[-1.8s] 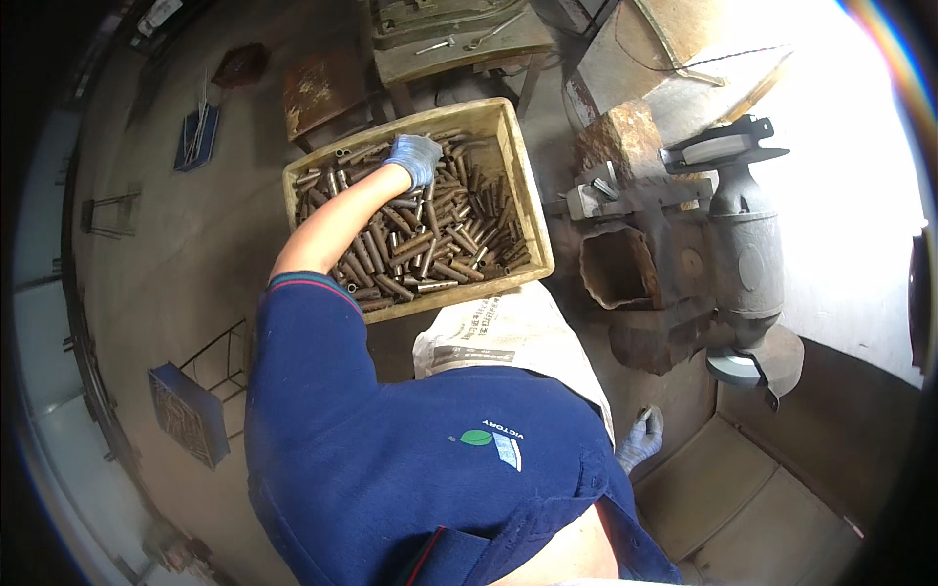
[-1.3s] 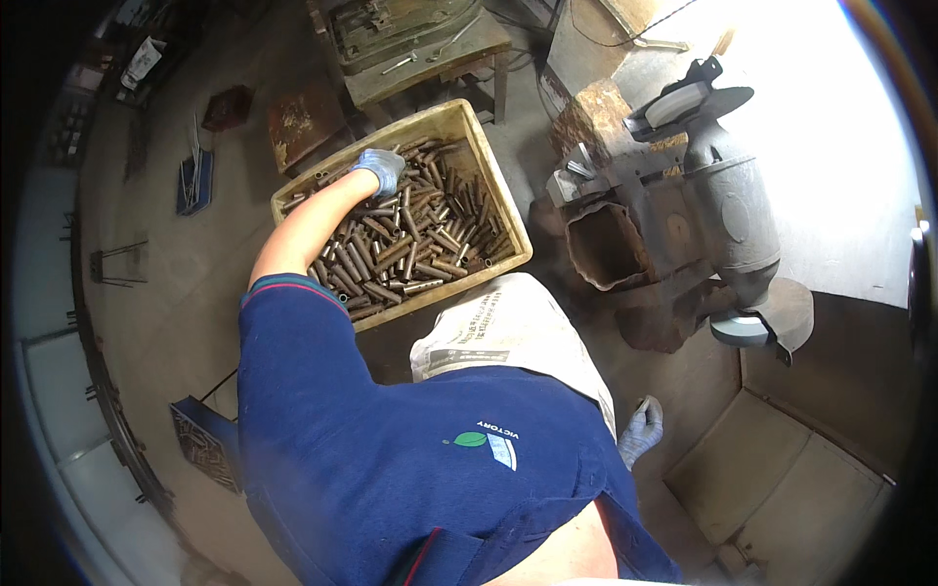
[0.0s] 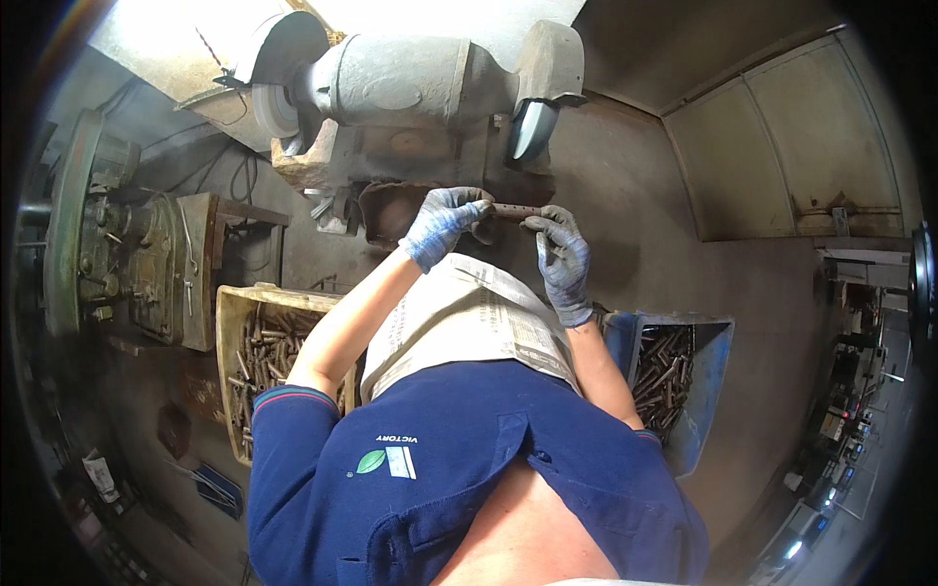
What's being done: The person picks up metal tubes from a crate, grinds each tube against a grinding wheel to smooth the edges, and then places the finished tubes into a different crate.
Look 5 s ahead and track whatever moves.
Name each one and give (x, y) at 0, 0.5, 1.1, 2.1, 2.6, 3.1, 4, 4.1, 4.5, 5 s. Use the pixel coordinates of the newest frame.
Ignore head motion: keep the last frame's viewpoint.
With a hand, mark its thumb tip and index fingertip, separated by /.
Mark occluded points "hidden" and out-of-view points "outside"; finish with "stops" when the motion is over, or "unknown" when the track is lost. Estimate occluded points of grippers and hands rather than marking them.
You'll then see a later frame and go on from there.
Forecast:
perforated metal tube: (514, 211) (521, 182) (510, 169) (493, 164) (524, 197) (524, 180) (498, 165) (495, 165) (530, 174) (496, 164)
left hand: (486, 203)/(490, 200) (498, 178)/(500, 176) (495, 166)/(499, 166) (475, 163)/(479, 162) (490, 175)/(491, 186) (497, 176)/(500, 174) (473, 162)/(476, 160) (472, 161)/(475, 160) (506, 165)/(510, 166) (474, 158)/(478, 158)
right hand: (532, 233)/(531, 221) (543, 203)/(540, 194) (536, 191)/(532, 183) (521, 184)/(515, 174) (535, 250)/(542, 214) (550, 209)/(547, 194) (520, 183)/(516, 177) (519, 182)/(515, 177) (550, 185)/(541, 184) (519, 179)/(514, 174)

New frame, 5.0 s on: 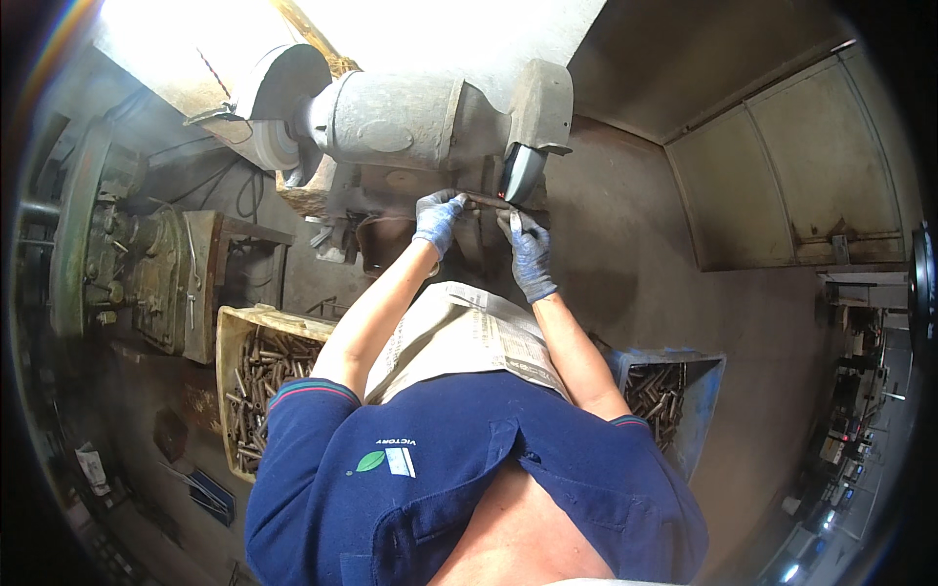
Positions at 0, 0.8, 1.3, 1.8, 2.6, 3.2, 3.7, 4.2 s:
perforated metal tube: (488, 202) (621, 294) hidden hidden hidden hidden hidden hidden
perforated metal tube: hidden hidden hidden hidden (239, 401) (418, 269) (501, 251) (513, 221)
left hand: (466, 196)/(470, 196) (470, 242)/(474, 237) (363, 286)/(366, 283) (252, 422)/(249, 417) (239, 415)/(236, 412) (384, 266)/(396, 265) (472, 240)/(479, 243) (490, 218)/(493, 215)
right hand: (510, 219)/(505, 213) (610, 337)/(627, 315) (648, 342)/(654, 338) (569, 267)/(572, 254) (561, 281)/(557, 275) (446, 306)/(443, 276) (528, 267)/(520, 257) (536, 248)/(531, 236)

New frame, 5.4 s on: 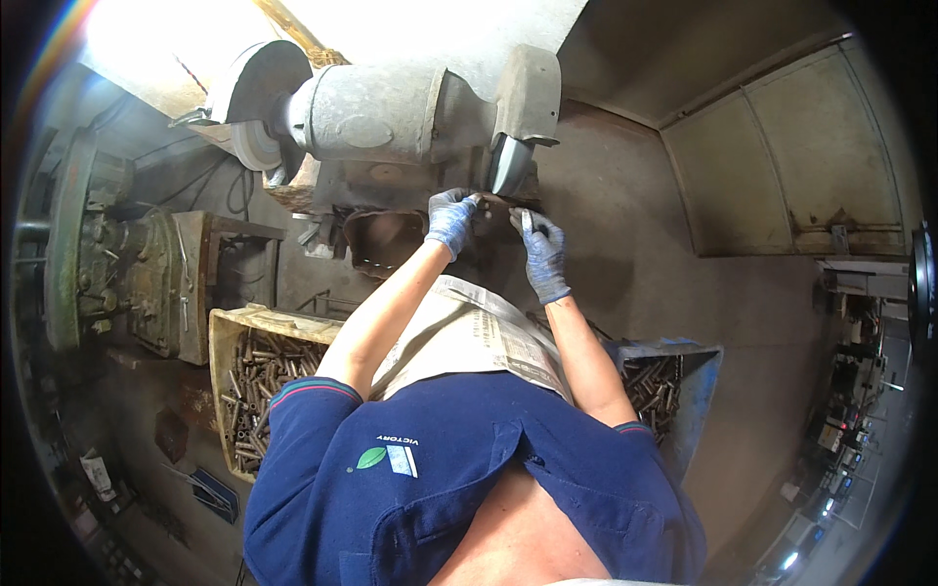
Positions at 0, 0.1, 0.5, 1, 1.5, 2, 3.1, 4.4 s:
perforated metal tube: (501, 202) (490, 198) (476, 207) (487, 240) (493, 217) (519, 205) (495, 199) (509, 205)
left hand: (480, 194)/(485, 195) (470, 193)/(474, 194) (446, 207)/(450, 203) (454, 218)/(454, 228) (465, 217)/(470, 213) (496, 198)/(499, 198) (473, 192)/(477, 193) (485, 198)/(489, 199)
right hand: (523, 218)/(516, 212) (513, 215)/(506, 210) (493, 239)/(497, 220) (500, 289)/(507, 258) (520, 245)/(518, 231) (546, 222)/(539, 213) (521, 214)/(511, 211) (534, 223)/(528, 216)

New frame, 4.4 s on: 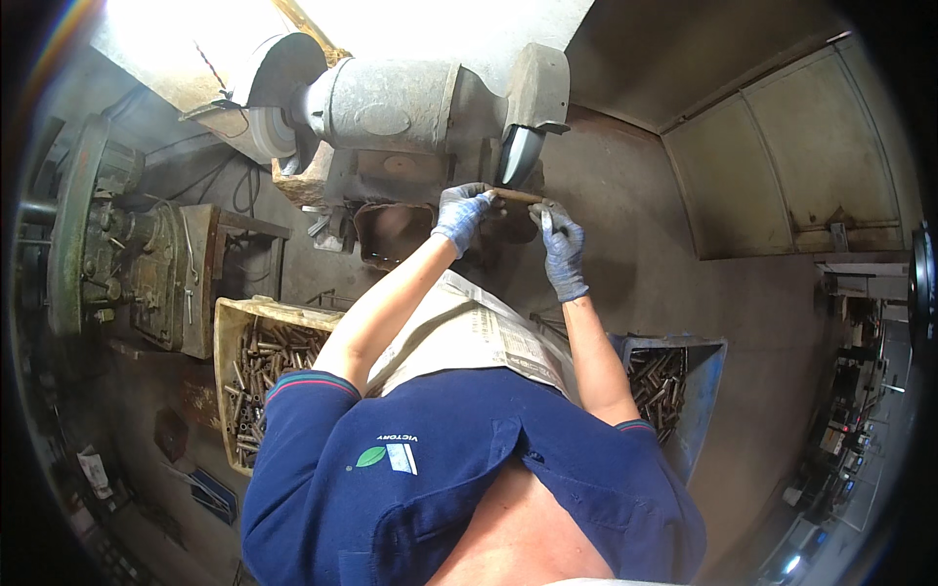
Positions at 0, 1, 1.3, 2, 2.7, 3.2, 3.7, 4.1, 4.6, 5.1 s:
perforated metal tube: (517, 196) (485, 199) (512, 222) hidden hidden hidden hidden hidden hidden hidden
perforated metal tube: hidden hidden hidden hidden hidden (247, 401) (361, 251) (501, 232) (513, 214) (521, 197)
left hand: (494, 190)/(498, 191) (453, 196)/(458, 191) (475, 219)/(480, 210) (413, 244)/(418, 242) (239, 410)/(233, 403) (246, 417)/(239, 404) (339, 261)/(340, 249) (476, 234)/(478, 222) (486, 210)/(486, 205) (500, 196)/(503, 194)
right hand: (541, 214)/(535, 207) (503, 239)/(507, 214) (513, 287)/(532, 244) (650, 377)/(657, 373) (534, 263)/(532, 256) (530, 273)/(528, 264) (446, 273)/(436, 253) (506, 258)/(516, 243) (531, 237)/(530, 229) (543, 216)/(542, 208)

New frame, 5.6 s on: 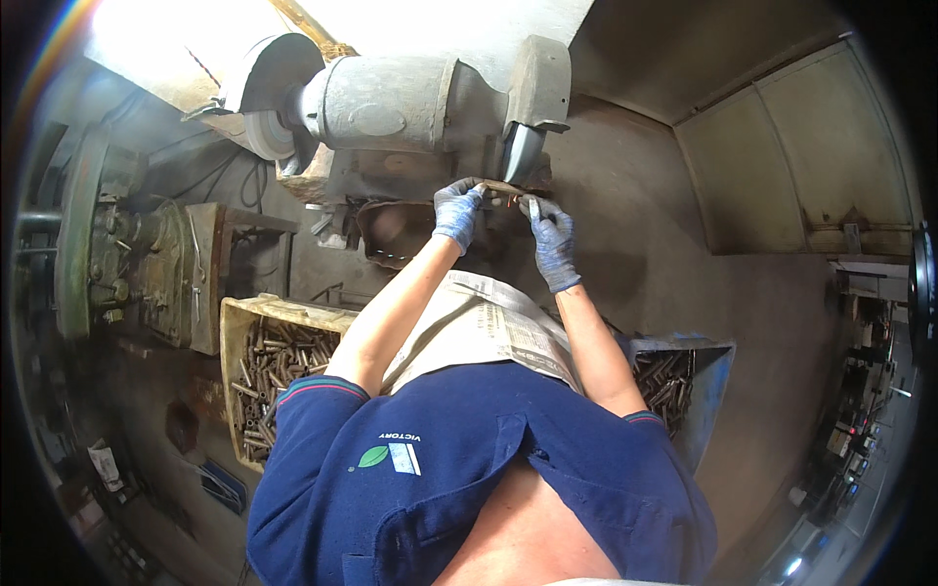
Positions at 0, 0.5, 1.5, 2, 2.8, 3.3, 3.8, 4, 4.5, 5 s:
perforated metal tube: (504, 189) (520, 193) (490, 202) (504, 216) (518, 198) (504, 189) (523, 194) (508, 189) (495, 197) (605, 266)
left hand: (485, 184)/(489, 181) (498, 185)/(502, 185) (455, 202)/(459, 193) (468, 199)/(475, 206) (492, 196)/(495, 195) (485, 184)/(488, 186) (502, 184)/(505, 187) (489, 182)/(491, 185) (466, 195)/(468, 193) (512, 230)/(514, 221)
right hand: (529, 204)/(524, 202) (544, 205)/(536, 203) (504, 248)/(512, 219) (516, 277)/(528, 237) (539, 228)/(539, 213) (530, 210)/(524, 200) (543, 209)/(539, 206) (531, 206)/(527, 200) (508, 233)/(515, 209) (594, 314)/(618, 286)

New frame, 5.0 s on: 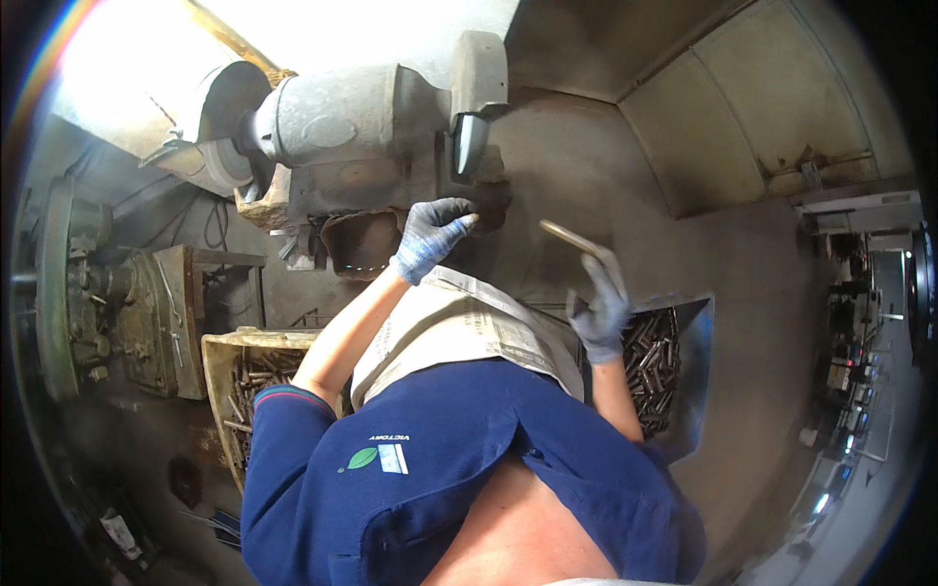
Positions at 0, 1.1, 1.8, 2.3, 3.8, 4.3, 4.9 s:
perforated metal tube: hidden hidden hidden (327, 280) (487, 185) (448, 183) (461, 183)
left hand: (476, 218)/(476, 210) (261, 475)/(258, 472) (265, 475)/(267, 479) (296, 298)/(307, 289) (466, 185)/(469, 181) (428, 184)/(431, 182) (443, 180)/(446, 180)
right hand: (568, 285)/(586, 255) (504, 237)/(499, 227) (507, 240)/(502, 232) (408, 288)/(389, 260) (515, 201)/(507, 194) (476, 196)/(469, 191) (489, 191)/(480, 194)

